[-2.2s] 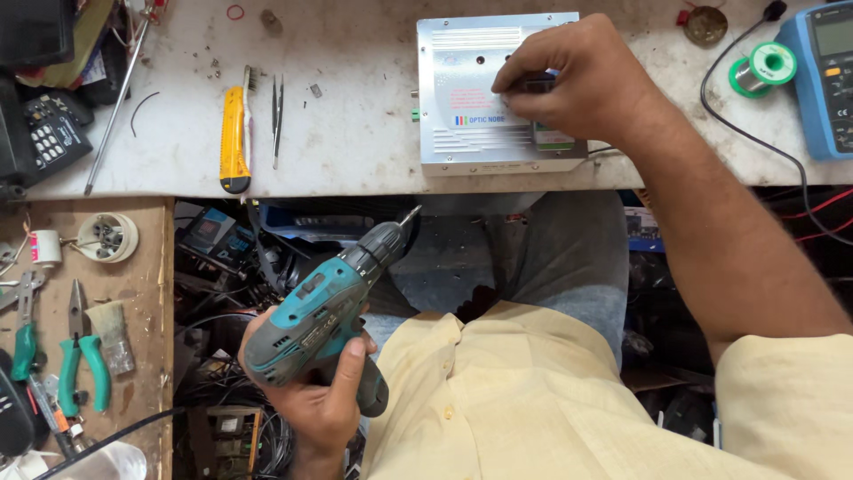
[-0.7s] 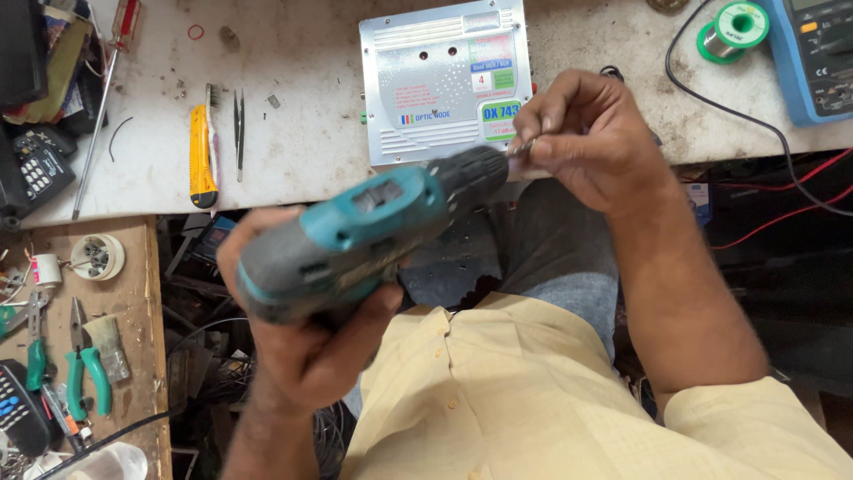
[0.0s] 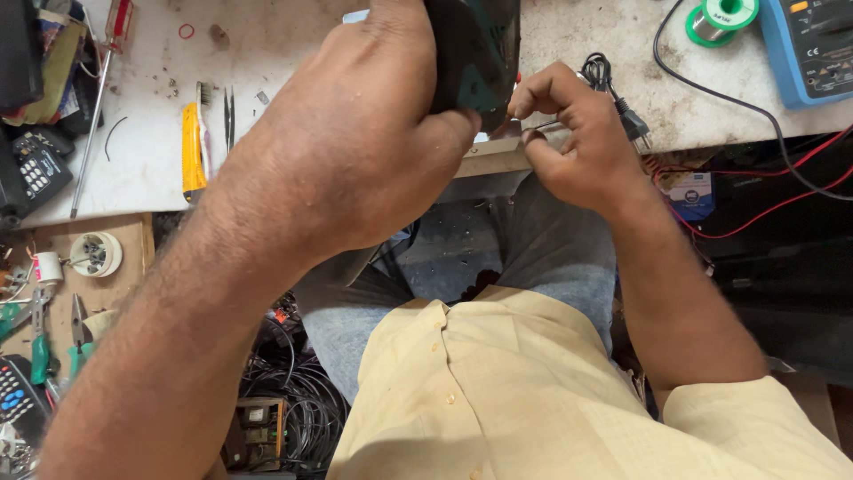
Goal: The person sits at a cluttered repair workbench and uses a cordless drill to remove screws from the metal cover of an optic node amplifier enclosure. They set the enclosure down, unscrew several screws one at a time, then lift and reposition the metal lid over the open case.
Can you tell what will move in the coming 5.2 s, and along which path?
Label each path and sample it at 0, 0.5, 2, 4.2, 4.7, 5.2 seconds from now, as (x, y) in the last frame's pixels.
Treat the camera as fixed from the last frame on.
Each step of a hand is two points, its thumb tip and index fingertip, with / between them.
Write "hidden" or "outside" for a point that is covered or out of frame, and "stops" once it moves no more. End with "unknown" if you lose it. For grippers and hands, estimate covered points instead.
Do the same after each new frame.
teal cordless drill: (473, 56) (534, 42) (316, 111) (390, 35) (164, 320) (185, 356)
silver optic node enclosure: (490, 151) (490, 151) (490, 151) (439, 86) (433, 63) (433, 63)
left hand: (454, 121)/(414, 31) (456, 119)/outside (352, 177)/(230, 81) outside (205, 325)/(124, 319) (215, 372)/(164, 360)
right hand: (534, 136)/(524, 108) (509, 144)/(511, 123) (564, 34)/(554, 33) (477, 90)/outside (276, 123)/(269, 96) (151, 74)/(136, 67)

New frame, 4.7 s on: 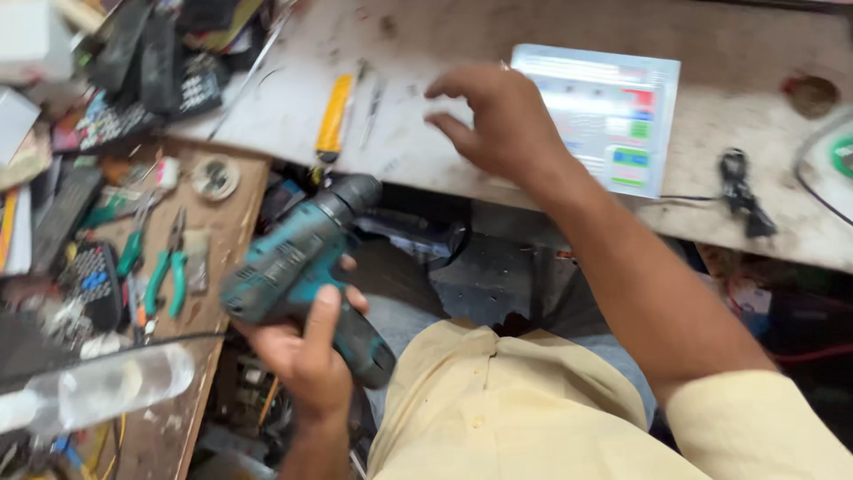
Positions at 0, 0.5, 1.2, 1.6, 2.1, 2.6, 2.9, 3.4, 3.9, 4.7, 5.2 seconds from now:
teal cordless drill: (300, 267) (276, 305) (260, 283) (409, 279) (507, 276) (697, 116) (733, 99) (773, 105) (758, 93) (391, 322) (391, 316)
silver optic node enclosure: (597, 120) (597, 120) (597, 120) (597, 120) (597, 120) (597, 120) (597, 120) (605, 180) (604, 171) (584, 135) (571, 96)
left hand: (333, 284)/(267, 254) (300, 330)/(255, 303) (287, 318)/(239, 267) (420, 327)/(380, 258) (500, 329)/(489, 260) (669, 171)/(676, 54) (704, 118)/(682, 111) (705, 124)/(694, 114) (703, 117)/(698, 104) (406, 365)/(353, 301) (403, 360)/(355, 299)
right hand: (438, 123)/(441, 98) (318, 46)/(308, 36) (426, 143)/(427, 119) (595, 224)/(603, 205) (678, 249)/(687, 232) (717, 190)/(711, 160) (764, 167)/(723, 142) (662, 189)/(722, 137) (643, 195)/(706, 128) (601, 133)/(650, 81) (613, 149)/(615, 144)

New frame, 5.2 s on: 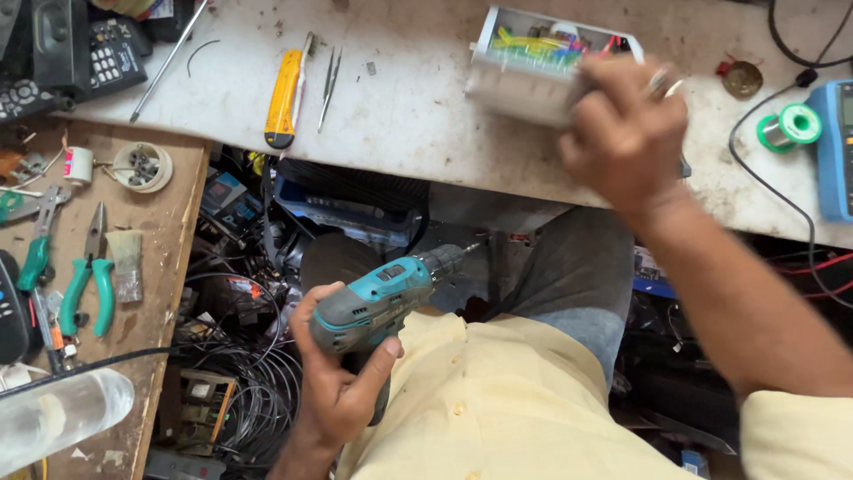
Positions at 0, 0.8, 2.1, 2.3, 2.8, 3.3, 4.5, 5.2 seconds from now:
teal cordless drill: (376, 304) (352, 303) (320, 392) (320, 397) (329, 362) (338, 328) (354, 302) (354, 294)
silver optic node enclosure: (546, 69) (479, 146) stops
flat metal cover plate: outside outside outside outside (151, 313) (631, 106) (514, 82) (514, 89)
left hand: (391, 349)/(335, 289) (366, 321)/(338, 303) (321, 347)/(330, 344) (316, 348)/(327, 344) (309, 363)/(310, 348) (348, 341)/(335, 316) (364, 314)/(348, 295) (363, 306)/(350, 288)
right hand: (591, 122)/(595, 116) (305, 257)/(301, 244) outside outside unknown

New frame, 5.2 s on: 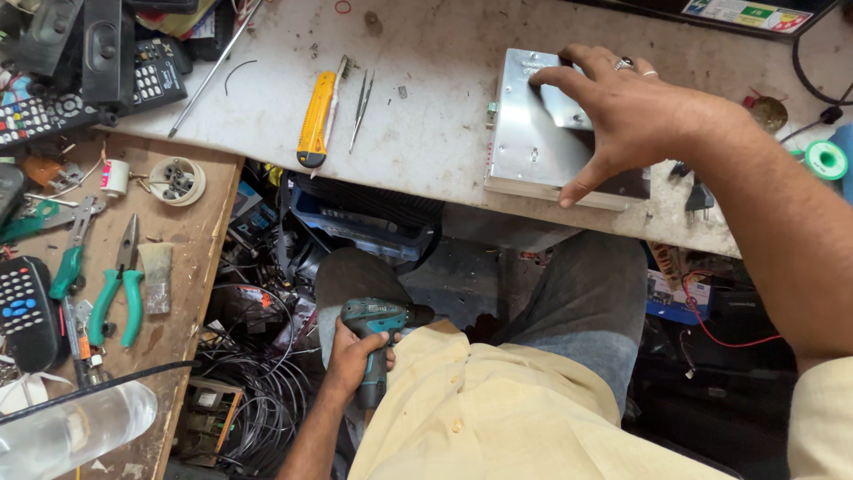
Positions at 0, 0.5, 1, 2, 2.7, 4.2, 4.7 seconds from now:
teal cordless drill: (376, 321) (379, 322) (372, 322) (363, 321) (363, 320) (320, 328) (321, 289)
left hand: (385, 334)/(371, 315) (389, 334)/(370, 313) (381, 336)/(361, 311) (368, 337)/(350, 309) (370, 334)/(355, 311) (328, 353)/(332, 319) (346, 302)/(323, 285)
right hand: (568, 211)/(534, 75) (559, 179)/(543, 33) unknown

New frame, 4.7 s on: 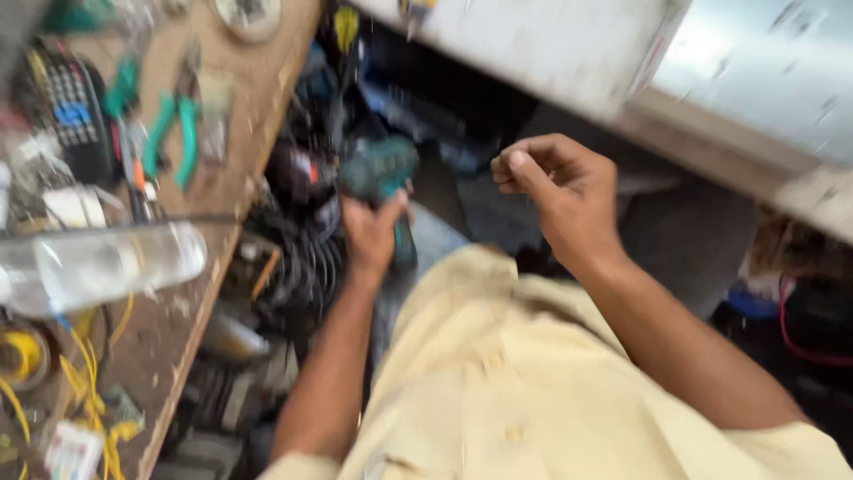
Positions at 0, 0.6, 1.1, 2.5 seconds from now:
teal cordless drill: (380, 173) (339, 226) (374, 219) (448, 211)
left hand: (403, 194)/(383, 170) (362, 246)/(334, 218) (393, 241)/(374, 211) (460, 255)/(448, 171)
right hand: (510, 145)/(502, 144) (643, 235)/(640, 230) (692, 263)/(694, 258) (749, 157)/(755, 145)

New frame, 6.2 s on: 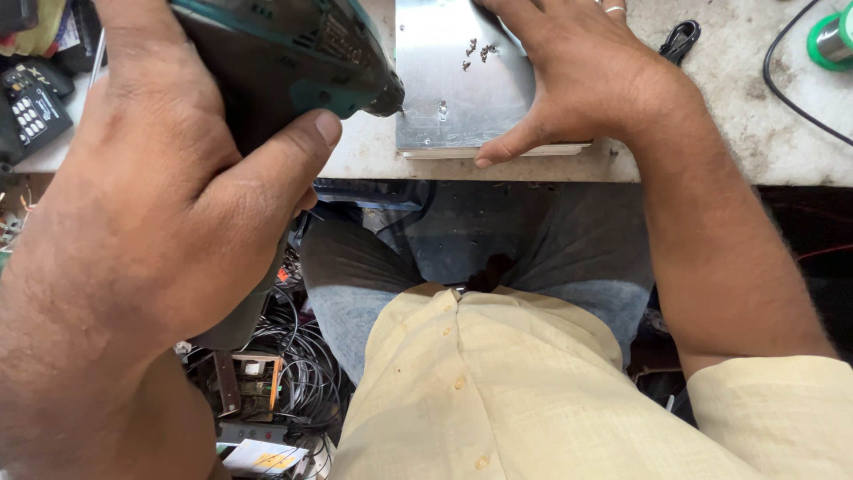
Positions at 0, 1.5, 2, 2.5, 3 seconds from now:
teal cordless drill: (280, 73) (314, 63) (321, 59) (159, 155) (221, 167)
left hand: (301, 122)/outside (345, 147)/(306, 101) (316, 97)/(296, 81) (226, 216)/(47, 94) (278, 245)/(86, 122)
right hand: (490, 174)/outside (488, 174)/outside (487, 175)/outside (490, 68)/(484, 55) (539, 39)/(540, 35)

